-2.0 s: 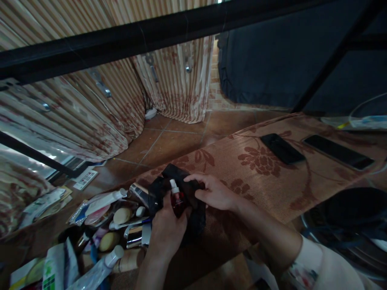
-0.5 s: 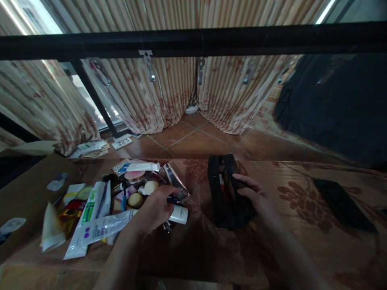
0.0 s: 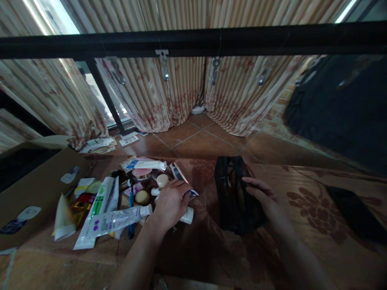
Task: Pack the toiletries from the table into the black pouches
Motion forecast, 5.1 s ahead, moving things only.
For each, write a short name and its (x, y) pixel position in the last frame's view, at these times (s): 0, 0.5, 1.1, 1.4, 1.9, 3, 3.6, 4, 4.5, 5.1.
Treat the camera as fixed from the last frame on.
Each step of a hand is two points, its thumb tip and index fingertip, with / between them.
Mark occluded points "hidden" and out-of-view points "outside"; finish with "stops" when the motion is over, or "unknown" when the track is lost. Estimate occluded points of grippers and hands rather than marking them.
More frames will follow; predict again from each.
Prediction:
white and blue tube: (186, 193) (179, 184) (193, 208) (198, 216) (215, 202) (203, 168) (198, 179) stops
left hand: (189, 193)/(194, 194) (180, 186)/(181, 183) (188, 176)/(187, 181) (192, 179)/(189, 178) (196, 185)/(193, 174) (197, 190)/(195, 175) (207, 197)/(207, 178) (196, 176)/(209, 182) (189, 174)/(210, 181) (192, 174)/(211, 183)

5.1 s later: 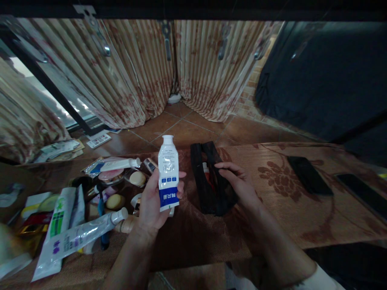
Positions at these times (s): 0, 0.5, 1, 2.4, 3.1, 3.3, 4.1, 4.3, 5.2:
white and blue tube: (169, 173) (170, 173) (171, 173) (172, 174) (173, 175) (173, 175) (175, 175) (176, 176) (178, 177)
left hand: (161, 169)/(184, 175) (162, 169)/(184, 175) (163, 170)/(184, 175) (163, 169)/(184, 173) (164, 168)/(186, 174) (164, 169)/(186, 174) (167, 168)/(186, 173) (169, 169)/(187, 174) (173, 173)/(188, 176)

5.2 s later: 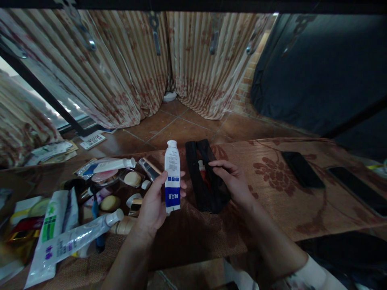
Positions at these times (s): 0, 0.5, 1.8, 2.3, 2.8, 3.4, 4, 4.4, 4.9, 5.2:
white and blue tube: (173, 176) (174, 176) (185, 183) (190, 186) (191, 186) (191, 185) (189, 186) (175, 178) (184, 178) (181, 175)
left hand: (168, 172)/(183, 175) (171, 175)/(183, 175) (185, 190)/(190, 177) (189, 188)/(188, 174) (188, 188)/(187, 174) (189, 187)/(189, 175) (186, 188)/(187, 176) (171, 181)/(172, 171) (185, 183)/(183, 169) (184, 183)/(181, 172)

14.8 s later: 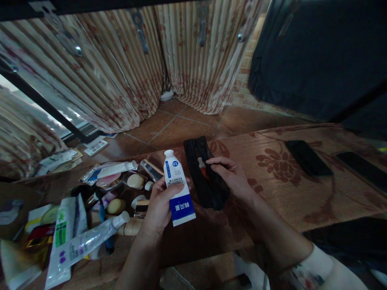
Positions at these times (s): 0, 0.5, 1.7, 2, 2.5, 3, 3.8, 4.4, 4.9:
white and blue tube: (178, 188) (178, 188) (178, 188) (174, 181) (173, 178) (180, 179) (188, 172) (179, 171) (187, 168)
left hand: (185, 185)/(183, 179) (186, 184)/(184, 178) (183, 183)/(181, 177) (178, 186)/(178, 173) (176, 181)/(175, 172) (185, 187)/(181, 169) (191, 172)/(188, 173) (184, 173)/(181, 176) (192, 181)/(188, 185)
right hand: (211, 165)/(207, 164) (211, 166)/(208, 164) (211, 166)/(208, 165) (211, 166)/(207, 165) (211, 166)/(207, 167) (209, 166)/(206, 168) (206, 170)/(198, 170) (216, 167)/(209, 167) (215, 167)/(208, 168)

